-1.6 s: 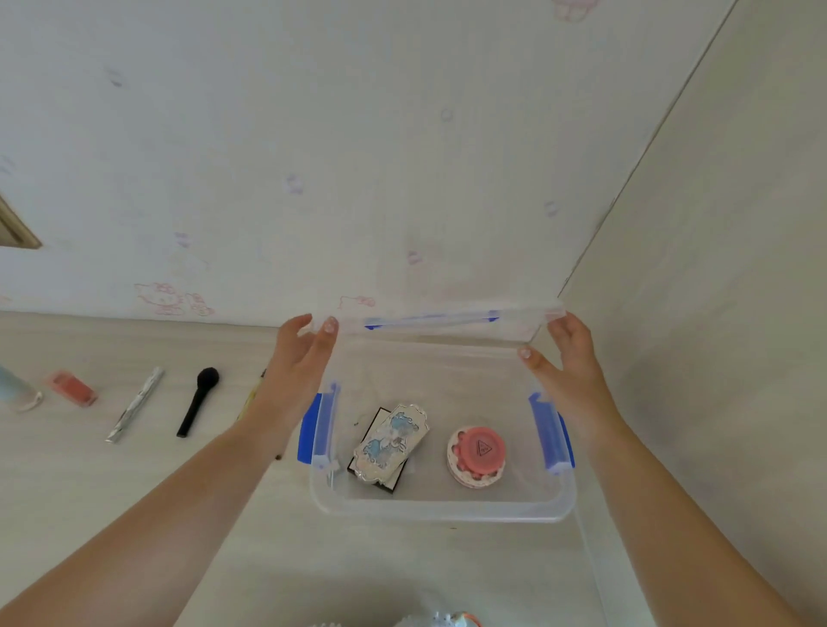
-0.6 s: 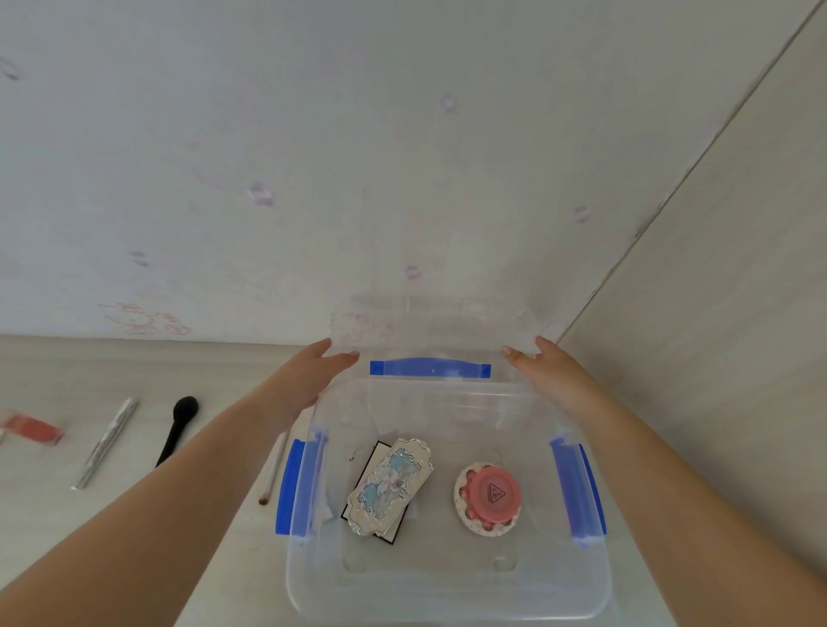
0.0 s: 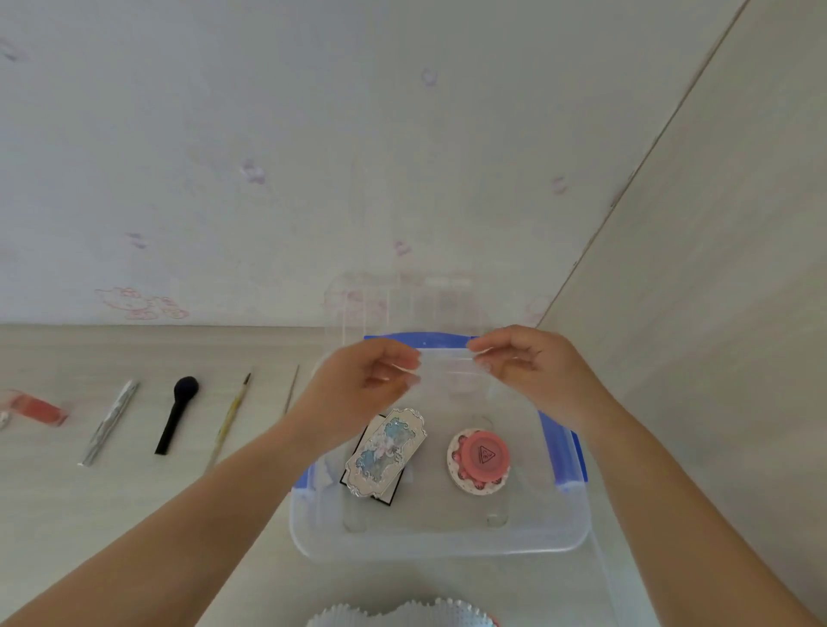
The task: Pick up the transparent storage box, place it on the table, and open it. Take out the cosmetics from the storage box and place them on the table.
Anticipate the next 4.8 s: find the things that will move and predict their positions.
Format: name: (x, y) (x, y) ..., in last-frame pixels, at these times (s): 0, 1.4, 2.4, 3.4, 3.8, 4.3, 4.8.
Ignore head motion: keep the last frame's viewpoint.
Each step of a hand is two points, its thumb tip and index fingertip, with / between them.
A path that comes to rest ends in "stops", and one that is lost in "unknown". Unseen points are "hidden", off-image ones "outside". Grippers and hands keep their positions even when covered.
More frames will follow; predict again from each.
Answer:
ornate silver and blue makeup case: (385, 451) (410, 409) outside outside outside outside outside
round pink blush compact: (485, 454) (486, 417) (35, 504) (29, 510) stops
left hand: (413, 380)/(421, 364) (438, 435)/(425, 367) outside outside outside outside (98, 475)/(88, 425)
right hand: (478, 362)/(470, 347) (450, 403)/(474, 391) (39, 495)/(55, 480) (47, 503)/(65, 486) (47, 504)/(66, 487) (30, 478)/(52, 463) (144, 457)/(137, 442)

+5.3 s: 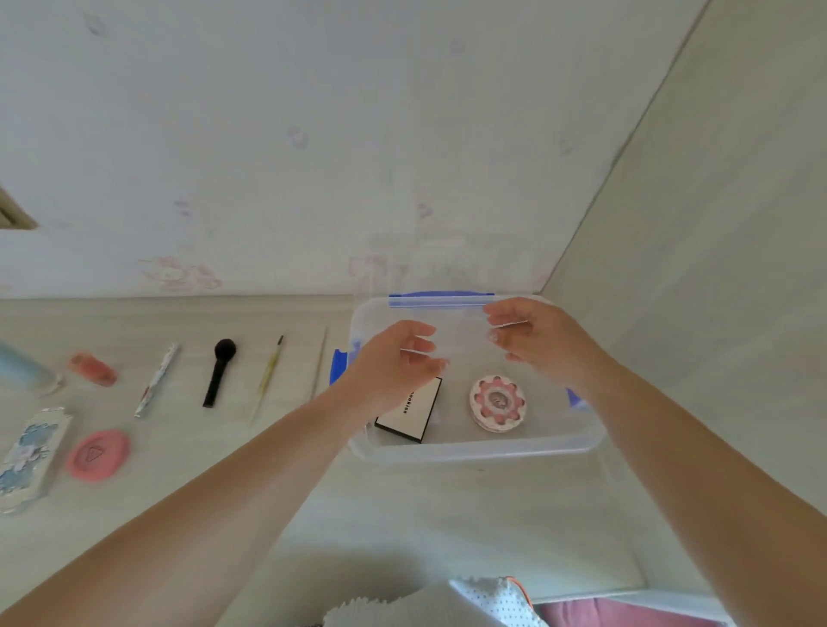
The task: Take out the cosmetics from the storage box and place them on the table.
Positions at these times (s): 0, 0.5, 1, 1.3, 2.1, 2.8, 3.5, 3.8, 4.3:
cream palette with black edges: (411, 408) (421, 403) (426, 400) (432, 396) (363, 339) (144, 457) (171, 470) stops
round white compact with pink floral pattern: (498, 402) (498, 404) (499, 408) (493, 399) (478, 329) (232, 377) (263, 467) stops
left hand: (445, 361)/(438, 331) (443, 413)/(401, 373) (439, 420)/(410, 368) (425, 406)/(425, 356) (371, 342)/(356, 311) (160, 457)/(155, 434) (184, 470)/(180, 454) (194, 477)/(183, 442) (200, 482)/(168, 432)
right hand: (486, 335)/(481, 315) (502, 409)/(484, 370) (495, 423)/(489, 377) (488, 410)/(485, 366) (458, 328)/(472, 302) (214, 373)/(238, 340) (258, 461)/(279, 443) (256, 449)/(285, 430) (258, 454)/(285, 435)

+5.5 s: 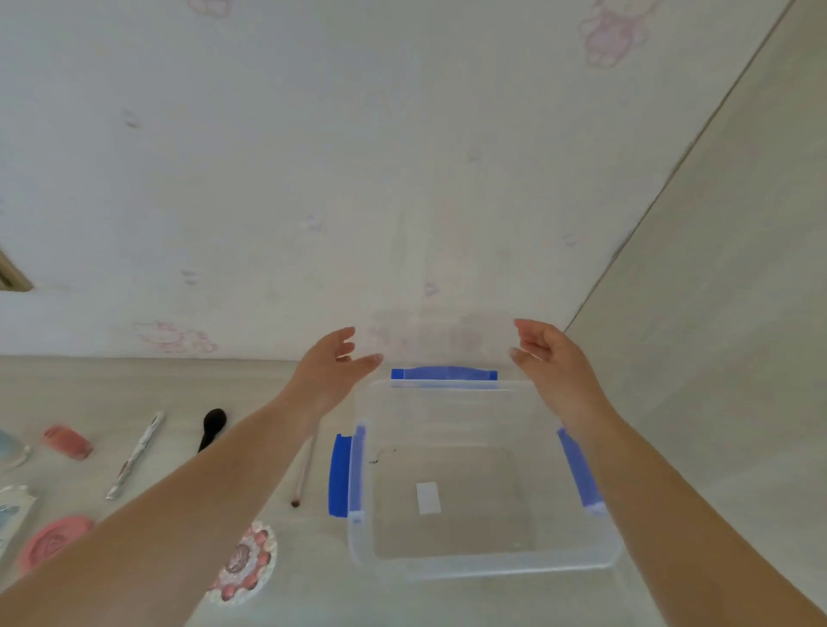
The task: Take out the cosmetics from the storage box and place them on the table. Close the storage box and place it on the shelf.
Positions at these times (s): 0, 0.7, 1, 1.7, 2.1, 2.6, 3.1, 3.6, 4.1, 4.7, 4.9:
clear lid with blue handle: (443, 366) (451, 363) (471, 335) (490, 462) (482, 477) (480, 479) (478, 471) (478, 471) (479, 469) (491, 427) (503, 363)
left hand: (381, 351)/(355, 324) (405, 343)/(359, 316) (424, 337)/(380, 300) (435, 567)/(404, 505) (429, 588)/(392, 538) (383, 504)/(334, 455) (381, 489)/(340, 450) (374, 489)/(368, 460) (370, 482)/(352, 442) (382, 450)/(364, 398) (350, 421)/(323, 306)
right hand: (509, 350)/(510, 321) (517, 347)/(541, 324) (541, 334)/(573, 299) (560, 542)/(588, 507) (564, 563)/(583, 538) (587, 500)/(612, 452) (585, 483)/(602, 452) (589, 485)/(593, 457) (591, 481)/(598, 452) (610, 444)/(642, 402) (644, 424)/(722, 340)

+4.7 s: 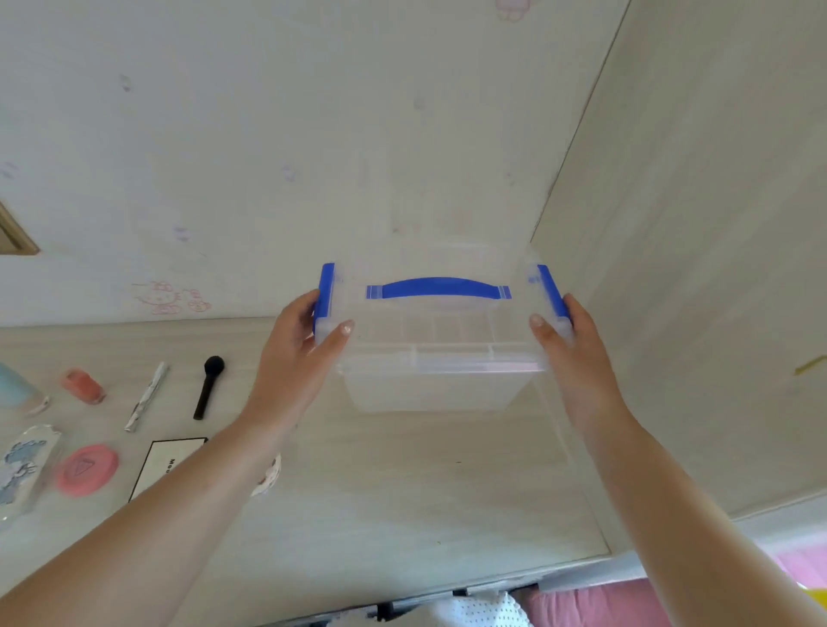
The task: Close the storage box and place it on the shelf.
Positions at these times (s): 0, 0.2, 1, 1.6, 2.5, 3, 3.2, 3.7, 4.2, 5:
clear lid with blue handle: (439, 304) (425, 215) hidden hidden hidden hidden hidden hidden hidden hidden
left hand: (353, 324)/(338, 294) (319, 262)/(295, 198) unknown
right hand: (534, 312)/(562, 286) (534, 259)/(595, 205) unknown

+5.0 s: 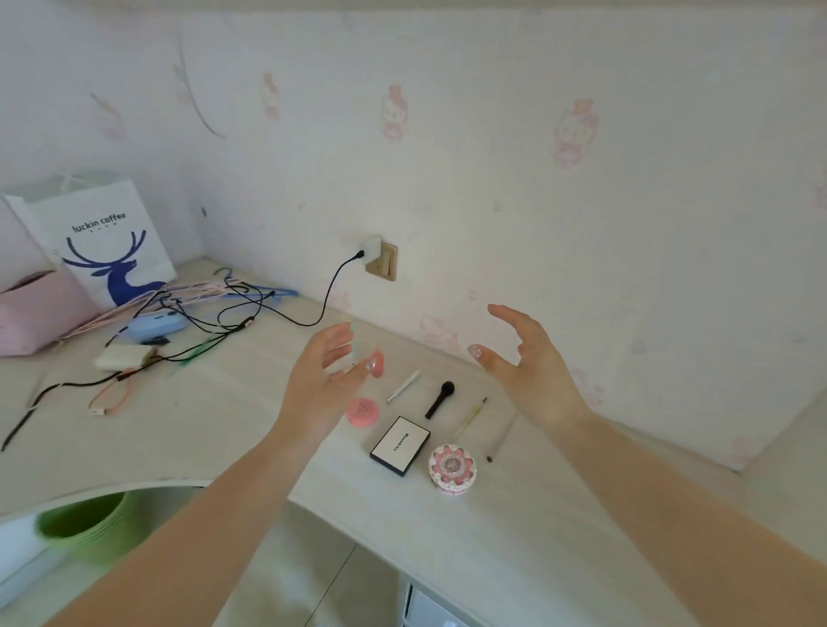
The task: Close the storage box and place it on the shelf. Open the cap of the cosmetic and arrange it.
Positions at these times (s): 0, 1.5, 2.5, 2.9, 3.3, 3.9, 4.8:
light blue foundation bottle: hidden (335, 339) (313, 322) (315, 325) (318, 329) (310, 333) (310, 333)
light blue bottle cap: hidden (331, 317) (294, 293) (328, 311) (324, 341) (317, 343) (317, 343)
coral lip tint bottle: (377, 370) (377, 370) (377, 370) (377, 370) (377, 370) (377, 370) (366, 352)
left hand: (373, 360)/(356, 324) (347, 345)/(345, 331) (320, 319)/(319, 310) (321, 328)/(317, 320) (324, 332)/(321, 321) (309, 335)/(300, 318) (362, 358)/(364, 350)
right hand: (473, 344)/(483, 302) (330, 323)/(337, 306) (311, 295)/(309, 290) (344, 317)/(353, 305) (331, 341)/(339, 327) (334, 338)/(347, 315) (366, 344)/(360, 335)

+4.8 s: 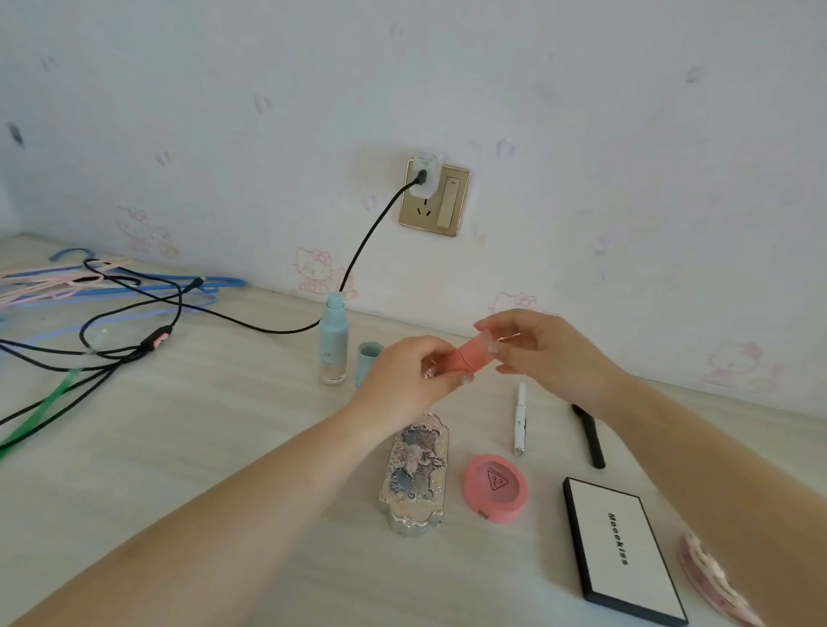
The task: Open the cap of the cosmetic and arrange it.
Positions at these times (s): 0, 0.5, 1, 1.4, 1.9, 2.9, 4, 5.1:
coral lip tint bottle: (457, 362) (450, 368) (436, 370) (433, 377) (422, 388) (433, 371) (421, 378) (421, 378)
coral lip tint applicator cap: (481, 346) (488, 359) (477, 365) (471, 377) (479, 375) (496, 366) (452, 382) (452, 382)
white cosmetic pen: (521, 418) (521, 418) (521, 418) (521, 418) (521, 418) (521, 418) (521, 418) (534, 384)
left hand: (472, 375)/(464, 358) (477, 385)/(467, 364) (462, 388)/(455, 366) (456, 396)/(454, 374) (436, 403)/(438, 387) (441, 382)/(439, 370) (413, 384)/(396, 367) (547, 397)/(550, 393)
right hand: (483, 345)/(471, 327) (479, 381)/(482, 349) (467, 368)/(476, 367) (455, 354)/(473, 385) (471, 391)/(459, 367) (485, 382)/(493, 369) (514, 371)/(520, 359) (534, 413)/(533, 379)

